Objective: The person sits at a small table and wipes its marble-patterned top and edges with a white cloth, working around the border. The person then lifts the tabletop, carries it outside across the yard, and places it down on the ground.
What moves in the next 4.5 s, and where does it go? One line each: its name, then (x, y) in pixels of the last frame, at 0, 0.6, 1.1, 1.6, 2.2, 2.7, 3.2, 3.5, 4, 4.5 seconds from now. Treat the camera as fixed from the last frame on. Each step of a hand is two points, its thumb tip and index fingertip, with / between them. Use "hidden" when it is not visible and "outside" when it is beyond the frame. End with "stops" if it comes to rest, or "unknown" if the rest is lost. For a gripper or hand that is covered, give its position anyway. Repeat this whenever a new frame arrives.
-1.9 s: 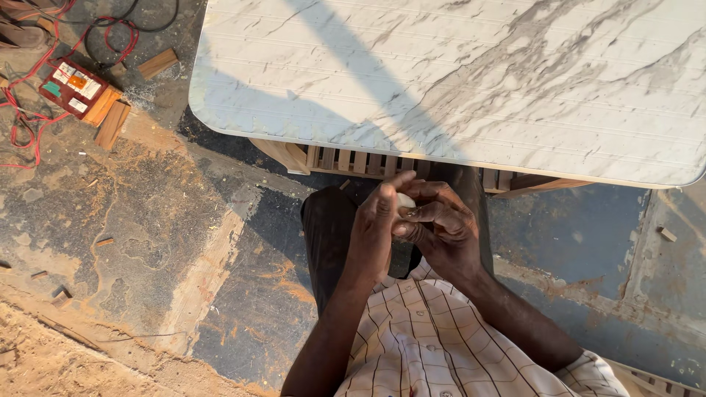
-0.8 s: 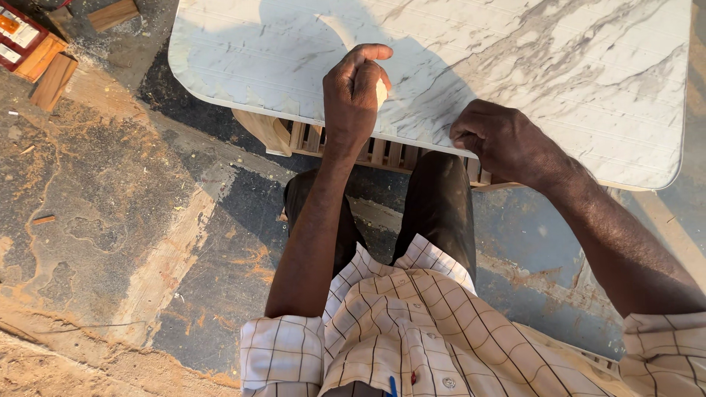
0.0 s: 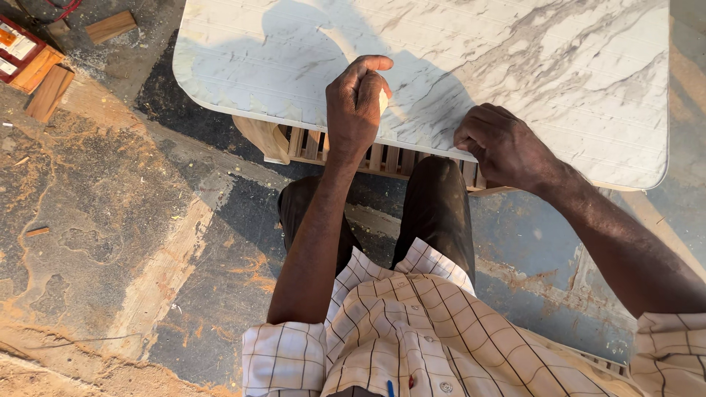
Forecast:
white wad of masking tape: (383, 101) (387, 102) (367, 162) (401, 188) (377, 117) (376, 93) (379, 96) (380, 96) (364, 106) (359, 186)
small strip of white tape: hidden (448, 168) (411, 208) (410, 184) hidden hidden hidden hidden hidden hidden
small strip of white tape: hidden hidden hidden hidden hidden hidden hidden hidden (426, 154) (388, 200)
left hand: (373, 74)/(390, 66) (376, 73)/(393, 66) (339, 171)/(373, 126) (401, 189)/(412, 170) (364, 95)/(377, 72) (363, 71)/(376, 63) (365, 72)/(377, 62) (371, 72)/(382, 63) (354, 72)/(371, 59) (334, 180)/(361, 165)
right hand: (461, 147)/(462, 145) (447, 187)/(448, 183) (421, 209)/(427, 206) (426, 178)/(423, 182) (433, 131)/(426, 119) (429, 140)/(425, 130) (438, 136)/(440, 134) (438, 145)/(442, 141) (420, 174)/(420, 171) (396, 208)/(401, 199)

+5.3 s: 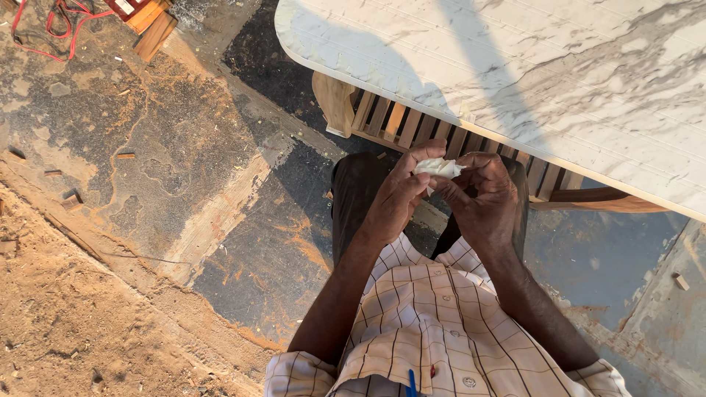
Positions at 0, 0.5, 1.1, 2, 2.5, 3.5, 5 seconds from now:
white wad of masking tape: (434, 168) (411, 194) (421, 114) (422, 57) (423, 56) (393, 151) (401, 57)
left hand: (423, 175)/(440, 153) (406, 161)/(412, 164) (425, 64)/(430, 74) (413, 3)/(431, 23) (415, 7)/(434, 24) (403, 163)/(394, 127) (395, 31)/(405, 22)
right hand: (436, 182)/(459, 166) (419, 194)/(421, 190) (466, 107)/(466, 100) (490, 107)/(479, 105) (483, 131)/(477, 125) (435, 171)/(424, 164) (437, 100)/(442, 94)

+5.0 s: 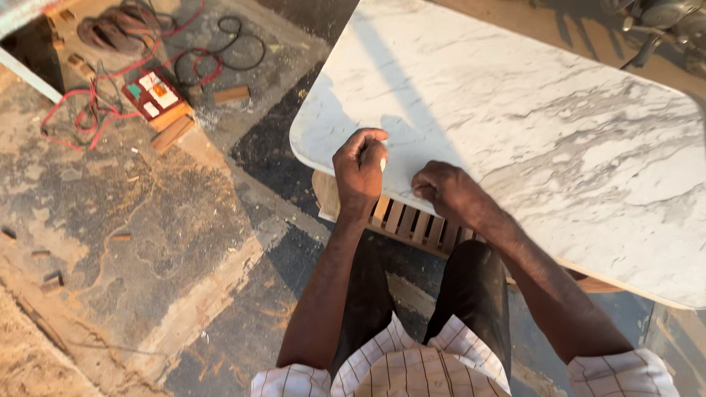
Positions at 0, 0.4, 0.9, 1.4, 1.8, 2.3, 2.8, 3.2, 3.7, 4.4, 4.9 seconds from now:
white wad of masking tape: (383, 163) (376, 145) (367, 158) (366, 159) (365, 160) (366, 161) (374, 154) (347, 228) (380, 239) (366, 218) (355, 131)
left hand: (377, 145)/(385, 138) (373, 132)/(377, 127) (365, 141)/(370, 136) (363, 143)/(369, 137) (363, 144)/(370, 137) (365, 144)/(370, 138) (375, 138)/(380, 128) (314, 225)/(341, 200) (380, 243)/(382, 220) (360, 189)/(366, 201) (343, 107)/(359, 123)
right hand: (414, 194)/(418, 190) (417, 197)/(420, 194) (409, 203)/(409, 190) (417, 212)/(411, 203) (413, 208)/(413, 204) (409, 217)/(410, 214) (402, 238)/(400, 228) (404, 260)/(402, 257) (400, 242)/(400, 240) (397, 180)/(395, 170) (390, 181)/(393, 174)

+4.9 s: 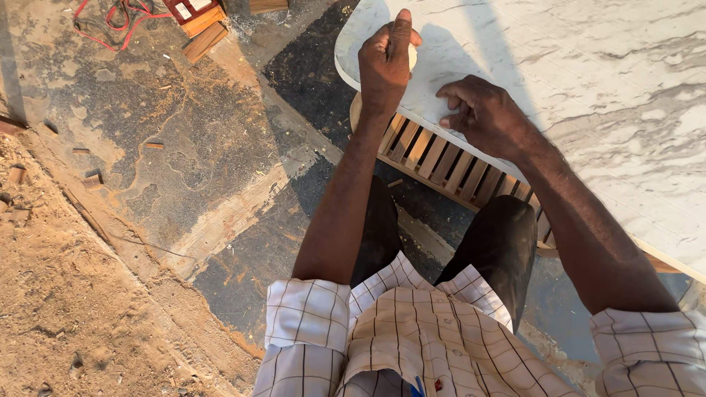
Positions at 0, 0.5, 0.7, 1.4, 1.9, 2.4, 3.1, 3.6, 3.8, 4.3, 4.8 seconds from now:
white wad of masking tape: (411, 56) (417, 59) (418, 59) (409, 53) (389, 160) (409, 173) (387, 185) (372, 69) (387, 68) (377, 75) (365, 76)
left hand: (404, 23)/(418, 47) (412, 26)/(420, 49) (412, 26)/(421, 47) (402, 29)/(423, 27) (351, 154)/(392, 137) (398, 173)/(414, 154) (399, 178)/(401, 166) (365, 36)/(385, 34) (396, 31)/(410, 25) (396, 24)/(399, 50) (381, 29)/(382, 54)
right hand: (440, 120)/(445, 112) (454, 114)/(453, 116) (447, 122)/(450, 113) (427, 172)/(431, 170) (422, 180)/(425, 175) (425, 172)/(432, 160) (385, 194)/(394, 174) (549, 137)/(548, 129) (540, 150)/(539, 145) (531, 170)/(527, 158) (514, 170)/(512, 160)

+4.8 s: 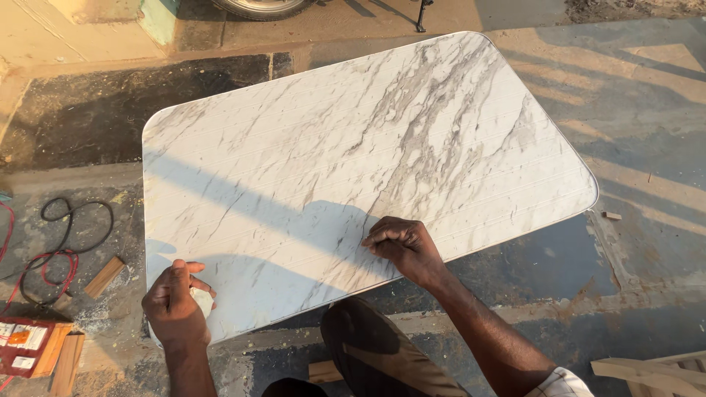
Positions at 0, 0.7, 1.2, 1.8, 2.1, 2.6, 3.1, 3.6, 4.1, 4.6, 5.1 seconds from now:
white wad of masking tape: (201, 301) (199, 304) (222, 275) (225, 271) (229, 268) (233, 266) (232, 269) (229, 268) (204, 357) (239, 362) (178, 363)
small strip of white tape: hidden hidden hidden hidden hidden hidden hidden (303, 304) (260, 370) (251, 366) hidden
left hand: (178, 263)/(200, 270) (175, 268)/(195, 279) (193, 245)/(217, 256) (192, 248)/(201, 229) (199, 245)/(210, 233) (203, 243)/(215, 231) (201, 245)/(215, 232) (201, 252)/(217, 236) (177, 371)/(210, 324) (222, 391)/(239, 337) (127, 353)/(171, 320)
right hand: (375, 249)/(366, 247) (372, 243)/(363, 240) (354, 236)/(349, 227) (274, 296)/(269, 284) (273, 299)/(259, 283) (293, 283)/(282, 280) (292, 306)/(281, 299) (319, 317)/(308, 321) (266, 376)/(271, 361) (259, 353)/(263, 326) (246, 303)/(232, 295)

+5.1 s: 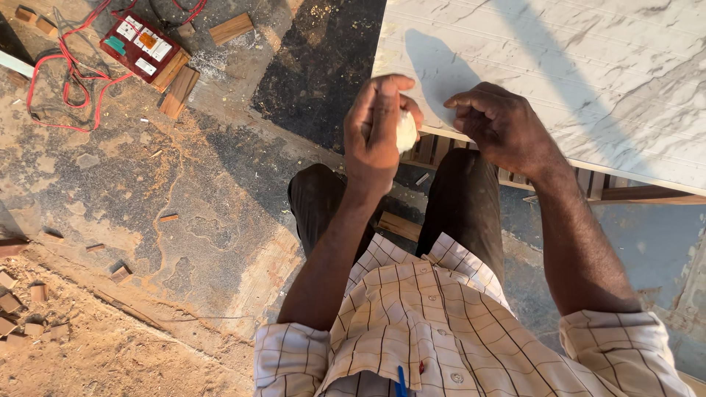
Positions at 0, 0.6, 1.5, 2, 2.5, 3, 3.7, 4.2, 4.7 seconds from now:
white wad of masking tape: (405, 131) (408, 48) (377, 86) (399, 177) (384, 163) (413, 54) (412, 59) stops
small strip of white tape: hidden hidden (393, 182) (413, 173) hidden hidden hidden hidden hidden
left hand: (383, 92)/(410, 89) (434, 30)/(430, 37) (385, 54)/(399, 61) (402, 176)/(409, 157) (399, 140)/(399, 137) (402, 26)/(419, 14) (400, 32)/(414, 22) (403, 32)/(418, 23) (407, 33)/(419, 21)
right hand: (457, 120)/(450, 104) (458, 120)/(452, 111) (400, 192)/(398, 186) (418, 168)/(425, 168) (441, 120)/(442, 105) (422, 108)/(423, 104) (434, 101)/(425, 101) (432, 108)/(428, 106) (429, 120)/(427, 114)

